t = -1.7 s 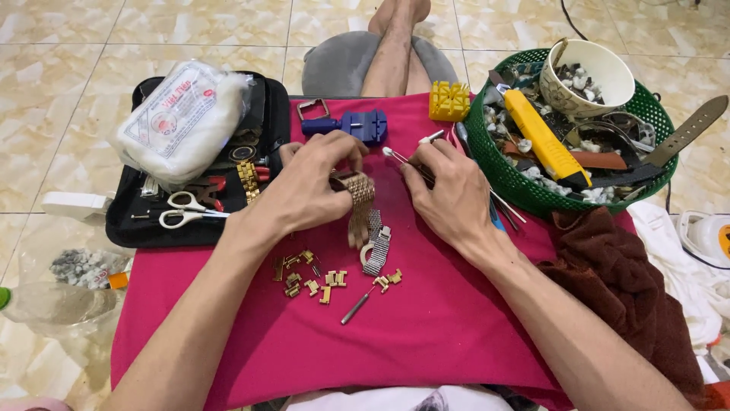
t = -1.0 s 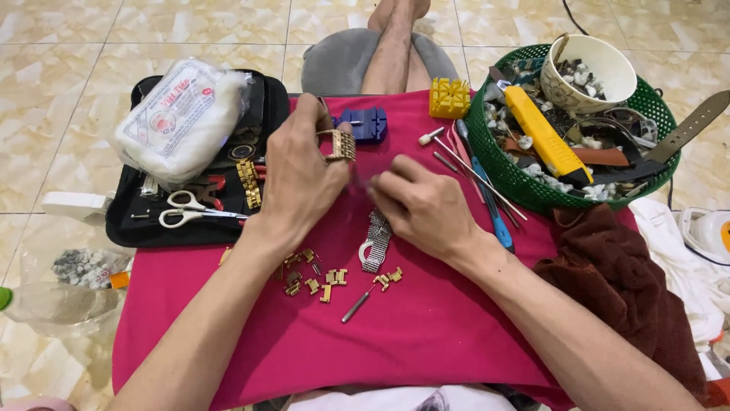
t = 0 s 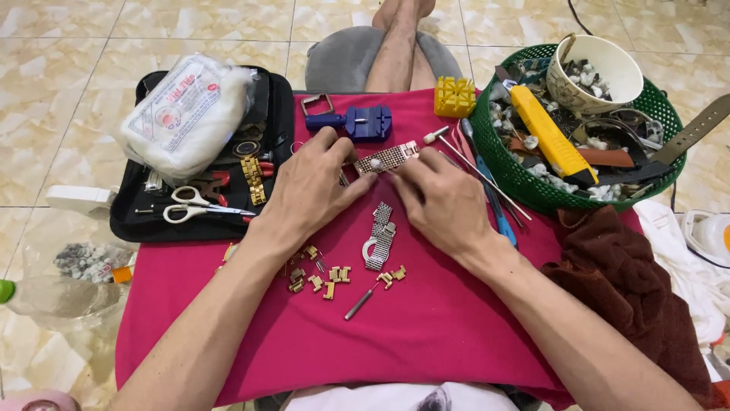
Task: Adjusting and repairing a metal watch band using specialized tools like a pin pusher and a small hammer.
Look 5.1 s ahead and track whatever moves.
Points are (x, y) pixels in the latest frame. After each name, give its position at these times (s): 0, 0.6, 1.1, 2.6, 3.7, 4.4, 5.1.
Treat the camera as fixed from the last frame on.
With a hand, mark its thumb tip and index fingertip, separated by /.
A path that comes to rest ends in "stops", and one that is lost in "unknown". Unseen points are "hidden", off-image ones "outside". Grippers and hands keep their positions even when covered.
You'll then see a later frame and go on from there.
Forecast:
curved metal tweezers: hidden hidden (396, 178) (393, 175) hidden (406, 162) (410, 167)
right hand: (394, 176)/(399, 176) (398, 166)/(403, 170) (387, 177)/(392, 173) (391, 176)/(393, 173) (405, 160)/(413, 162) (404, 161)/(410, 164) (412, 170)/(422, 174)

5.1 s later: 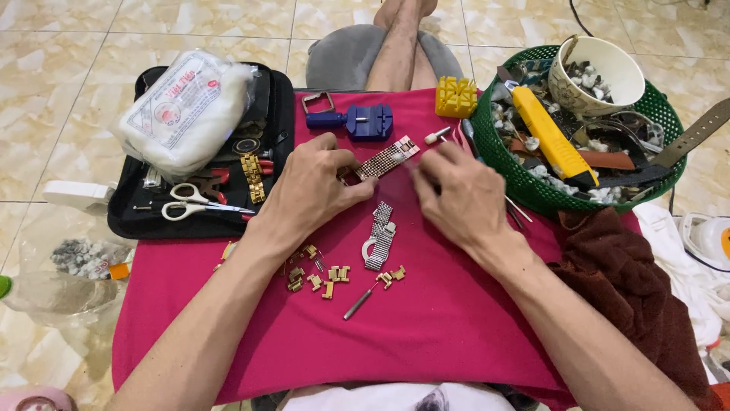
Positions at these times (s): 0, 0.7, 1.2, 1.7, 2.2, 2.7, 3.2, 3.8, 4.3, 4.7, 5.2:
curved metal tweezers: (412, 167) (415, 165) (384, 180) (402, 168) (420, 155) (417, 161) (425, 155) (419, 151) (410, 166) (420, 155) (397, 172)
left hand: (376, 180)/(357, 169) (374, 192)/(359, 171) (373, 190)/(357, 169) (368, 190)/(352, 171) (361, 197)/(346, 176) stops
right hand: (413, 169)/(424, 174) (414, 167)/(423, 169) (384, 179)/(392, 181) (406, 158)/(415, 160) (415, 154)/(425, 161) (412, 161)/(422, 167) (422, 154)/(431, 158) (413, 156)/(422, 160) (412, 167)/(418, 173) (417, 156)/(425, 161) (393, 171)/(400, 176)

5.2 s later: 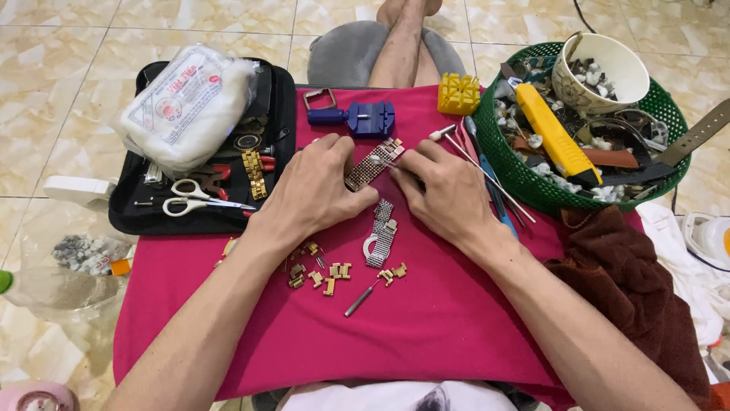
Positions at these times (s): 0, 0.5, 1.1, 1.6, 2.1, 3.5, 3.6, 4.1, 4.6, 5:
rose-gold square watch with metal band: (370, 167) (369, 167) (372, 165) (373, 166) (375, 167) (374, 141) (373, 140) (365, 139) (367, 142) (374, 141)
curved metal tweezers: (399, 169) (414, 156) hidden hidden (420, 150) hidden hidden hidden hidden hidden
left hand: (366, 191)/(346, 173) (366, 191)/(346, 173) (369, 191)/(349, 174) (372, 191)/(349, 172) (373, 192)/(345, 170) (377, 136)/(358, 111) (373, 131)/(358, 106) (367, 126)/(353, 106) (369, 132)/(352, 109) (383, 138)/(364, 105)
right hand: (395, 168)/(402, 173) (407, 157)/(417, 162) (389, 174)/(393, 180) (394, 168)/(400, 170) (418, 152)/(424, 157) (401, 162)/(389, 144) (398, 163)/(387, 143) (398, 160)/(389, 140) (387, 170)/(386, 140) (384, 170)/(392, 138)

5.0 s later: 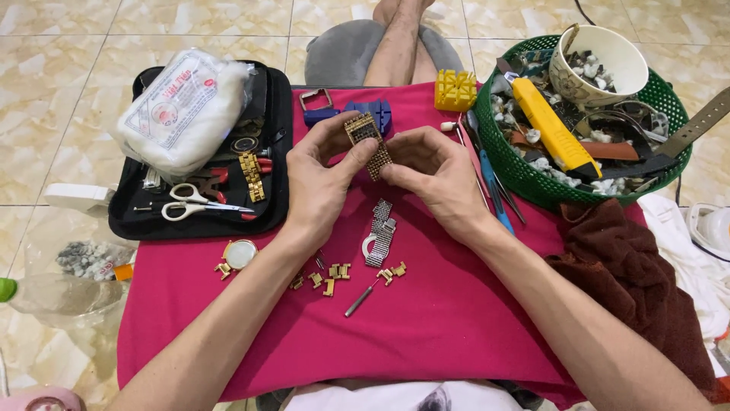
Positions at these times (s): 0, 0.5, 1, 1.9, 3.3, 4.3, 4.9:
rose-gold square watch with metal band: (368, 144) (370, 139) (433, 120) hidden (508, 120) stops
silver watch with mesh band: (379, 234) (379, 234) (379, 234) (379, 234) (379, 234) (378, 237) (358, 159)
blue link pin remover: (366, 112) (366, 112) (366, 112) (366, 112) (383, 102) (374, 101) (374, 101)
left hand: (377, 141)/(357, 108) (378, 151)/(355, 110) (447, 127)/(419, 96) (533, 128)/(515, 99) (370, 118)/(391, 102) (389, 222)/(382, 207) (355, 144)/(352, 137)
right hand: (379, 172)/(387, 140) (378, 173)/(387, 147) (375, 204)/(379, 200) (363, 210)/(371, 201) (432, 158)/(429, 154) (419, 164)/(423, 145) (414, 169)/(420, 145)

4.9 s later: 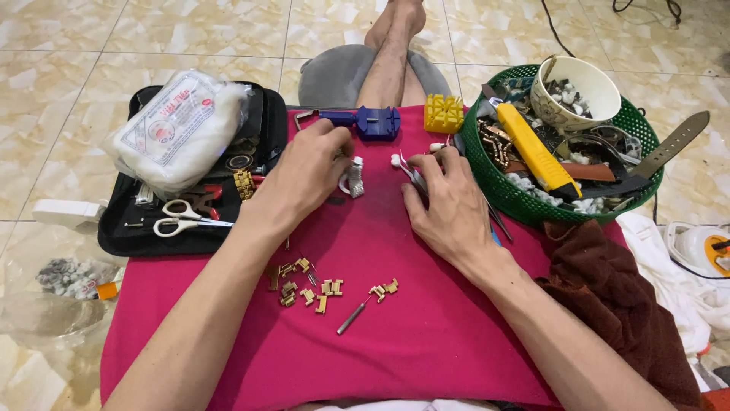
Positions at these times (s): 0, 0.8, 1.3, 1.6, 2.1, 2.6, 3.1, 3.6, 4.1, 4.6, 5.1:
silver watch with mesh band: (352, 177) (326, 166) (318, 167) (319, 168) (318, 170) (319, 170) (319, 169) (319, 170) (320, 169) hidden hidden
round gold watch case: (234, 271) (234, 271) (234, 271) hidden hidden hidden hidden (350, 222) (359, 216) (367, 210) (374, 205)
pile of gold band links: (305, 285) (305, 285) (295, 294) (218, 281) (273, 278) hidden hidden hidden hidden (352, 227) (359, 229)
thin precision screwdriver: (291, 225) (291, 225) (291, 225) (297, 230) (307, 240) (310, 212) (306, 211) (307, 207) (320, 202) (332, 196) (345, 191)
left hand: (349, 163)/(347, 156) (338, 178)/(329, 155) (300, 157)/(334, 156) (310, 170)/(333, 156) (313, 167)/(333, 152) (316, 166)/(332, 150) (311, 157)/(324, 148) (310, 157)/(315, 153) (308, 157)/(315, 157) (332, 134)/(325, 131) (333, 151)/(351, 146)
right hand: (406, 187)/(412, 164) (421, 180)/(422, 162) (291, 320)/(270, 276) (249, 324)/(216, 292) (285, 276)/(273, 261) (288, 296)/(276, 278) (293, 284)/(269, 273) (269, 295)/(270, 277) (324, 228)/(325, 222) (342, 240)/(329, 216) (389, 206)/(369, 183)

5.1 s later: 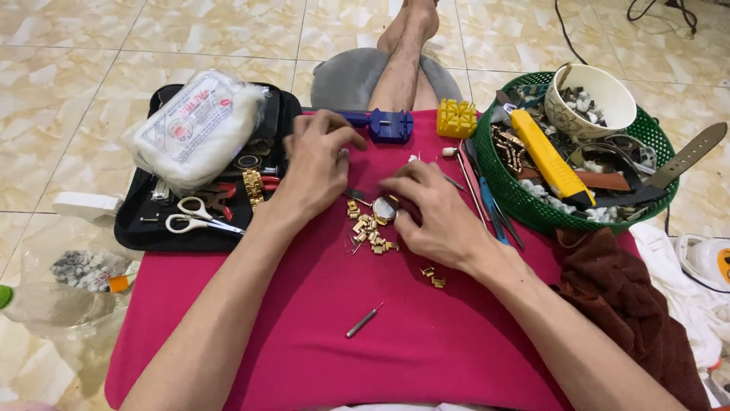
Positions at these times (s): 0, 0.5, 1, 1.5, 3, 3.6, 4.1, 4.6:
curved metal tweezers: (452, 180) hidden hidden hidden (436, 177) (435, 176) (432, 181) (425, 186)
round gold watch case: (384, 209) (377, 196) (391, 176) (385, 176) (381, 173) (391, 169) (382, 156) (373, 148)
left hand: (345, 154)/(363, 150) (379, 167)/(389, 163) (364, 153)/(372, 152) (392, 172)/(396, 166) (387, 158)/(392, 157) (393, 152)/(401, 149) (380, 139)/(388, 139) (367, 129)/(373, 128)
right hand: (399, 211)/(381, 187) (390, 207)/(389, 184) (402, 185)/(403, 169) (402, 180)/(392, 164) (429, 184)/(424, 166) (426, 176)/(419, 167) (420, 180)/(410, 173) (411, 186)/(400, 178)

